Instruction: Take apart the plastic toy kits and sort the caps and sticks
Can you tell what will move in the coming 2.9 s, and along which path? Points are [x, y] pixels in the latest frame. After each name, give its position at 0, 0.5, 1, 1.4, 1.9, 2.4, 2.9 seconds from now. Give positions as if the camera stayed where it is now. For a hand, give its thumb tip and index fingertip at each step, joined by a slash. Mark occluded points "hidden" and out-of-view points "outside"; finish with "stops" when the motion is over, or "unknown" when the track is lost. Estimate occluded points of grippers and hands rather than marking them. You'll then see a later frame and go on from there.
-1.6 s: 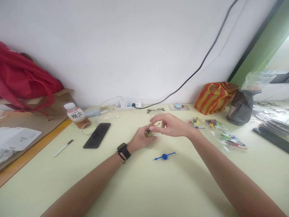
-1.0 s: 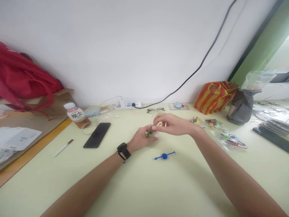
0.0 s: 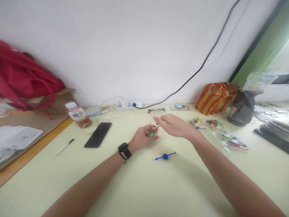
blue toy stick with cap: [166, 157] [166, 157] [166, 157] [166, 157] [165, 157] [163, 113] [157, 122]
left hand: [159, 137]/[158, 128] [156, 132]/[153, 127] [157, 133]/[155, 127] [154, 126]/[154, 122] [155, 132]/[152, 121] [159, 136]/[157, 126] [159, 135]/[158, 126]
right hand: [154, 118]/[165, 130] [157, 132]/[159, 131] [159, 132]/[157, 129] [159, 127]/[158, 127] [173, 162]/[172, 157] [171, 111]/[167, 112] [160, 118]/[157, 120]

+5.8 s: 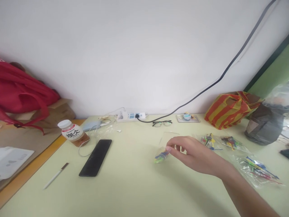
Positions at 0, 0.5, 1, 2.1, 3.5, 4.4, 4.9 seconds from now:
clear plastic bag of toy kits: [163, 153] [161, 152] [166, 153] [168, 181] [169, 186] [168, 184] [168, 184]
right hand: [168, 148]/[168, 155] [169, 147]/[167, 152] [173, 147]/[171, 152] [171, 167]/[171, 162] [177, 162]/[173, 159] [176, 162]/[174, 158] [174, 163]/[173, 163]

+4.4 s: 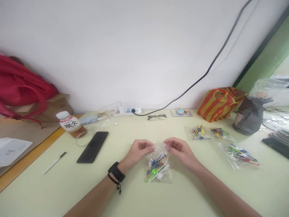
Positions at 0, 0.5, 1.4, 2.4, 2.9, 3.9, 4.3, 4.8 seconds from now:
clear plastic bag of toy kits: [158, 166] [158, 166] [161, 163] [158, 161] [159, 159] [159, 162] [156, 168] [158, 167]
right hand: [166, 147]/[164, 145] [164, 148]/[164, 149] [166, 145]/[165, 145] [169, 146]/[165, 146] [167, 144]/[166, 144] [166, 146]/[165, 145] [162, 151]/[162, 152] [163, 150]/[165, 154]

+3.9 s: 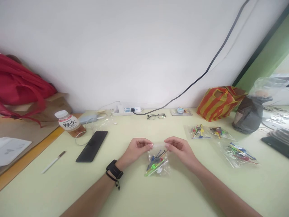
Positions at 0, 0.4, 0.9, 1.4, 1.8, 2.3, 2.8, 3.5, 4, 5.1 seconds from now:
clear plastic bag of toy kits: [158, 162] [155, 167] [156, 166] [158, 162] [158, 160] [158, 157] [158, 160] [157, 164] [170, 155] [211, 152]
left hand: [154, 147]/[154, 147] [157, 151]/[157, 151] [154, 149]/[153, 150] [153, 145]/[153, 145] [154, 148]/[153, 145] [151, 145]/[152, 144] [155, 149]/[155, 145] [156, 151]/[156, 153] [153, 145]/[152, 146] [152, 143]/[151, 145]
right hand: [165, 146]/[164, 145] [161, 150]/[161, 151] [162, 150]/[163, 154] [165, 147]/[163, 147] [165, 146]/[163, 145] [167, 144]/[162, 143] [163, 147]/[161, 149] [163, 151]/[164, 155] [177, 145]/[176, 150] [186, 159]/[183, 159]

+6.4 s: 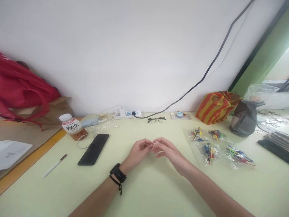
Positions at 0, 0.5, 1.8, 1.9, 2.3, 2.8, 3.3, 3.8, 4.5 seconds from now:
second clear plastic bag: [196, 134] [196, 134] [198, 134] [198, 135] [173, 137] [155, 154] [178, 136] [189, 133] [189, 133]
red toy stick: hidden hidden hidden hidden hidden hidden [164, 161] [168, 162] [149, 143]
yellow toy stick with cap: hidden hidden hidden hidden hidden [157, 145] [166, 153] stops
left hand: [153, 145]/[154, 148] [154, 155]/[152, 139] [144, 136]/[146, 144] [145, 137]/[146, 145] [148, 140]/[149, 138] [157, 152]/[153, 135] [160, 160]/[159, 143] [164, 164]/[169, 160] [148, 145]/[149, 145]
right hand: [155, 141]/[153, 143] [163, 152]/[162, 140] [176, 138]/[179, 131] [177, 140]/[182, 131] [163, 155]/[161, 145] [163, 146]/[161, 151] [183, 132]/[184, 130] [198, 126]/[201, 125] [162, 145]/[157, 147]

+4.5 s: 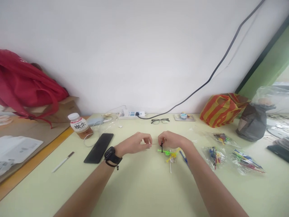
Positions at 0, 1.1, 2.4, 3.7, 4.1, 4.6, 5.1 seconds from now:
red toy stick: [154, 144] [145, 143] [158, 146] stops
red toy cap: hidden [145, 137] hidden hidden hidden hidden [138, 140]
black toy stick: [162, 146] [163, 151] [159, 135] [164, 147] stops
black toy cap: [162, 145] hidden [159, 135] [144, 141] stops
green toy stick: [164, 152] [164, 152] [164, 152] [152, 136] [155, 136] [157, 135] [157, 140]
green toy cap: [167, 153] [167, 153] [167, 153] [146, 136] [143, 142] [141, 149] [137, 147]
yellow toy stick with cap: [174, 155] [174, 155] [174, 155] [165, 154] [126, 162] [126, 162] [123, 159]
left hand: [152, 145]/[153, 146] [147, 139]/[149, 131] [142, 140]/[142, 136] [148, 138]/[148, 137] [155, 144]/[155, 143] [142, 153]/[141, 151] [138, 142]/[139, 138]
right hand: [166, 146]/[160, 148] [147, 138]/[147, 138] [161, 139]/[161, 138] [163, 145]/[163, 144] [156, 142]/[158, 141] [158, 139]/[155, 136] [123, 173]/[120, 166]

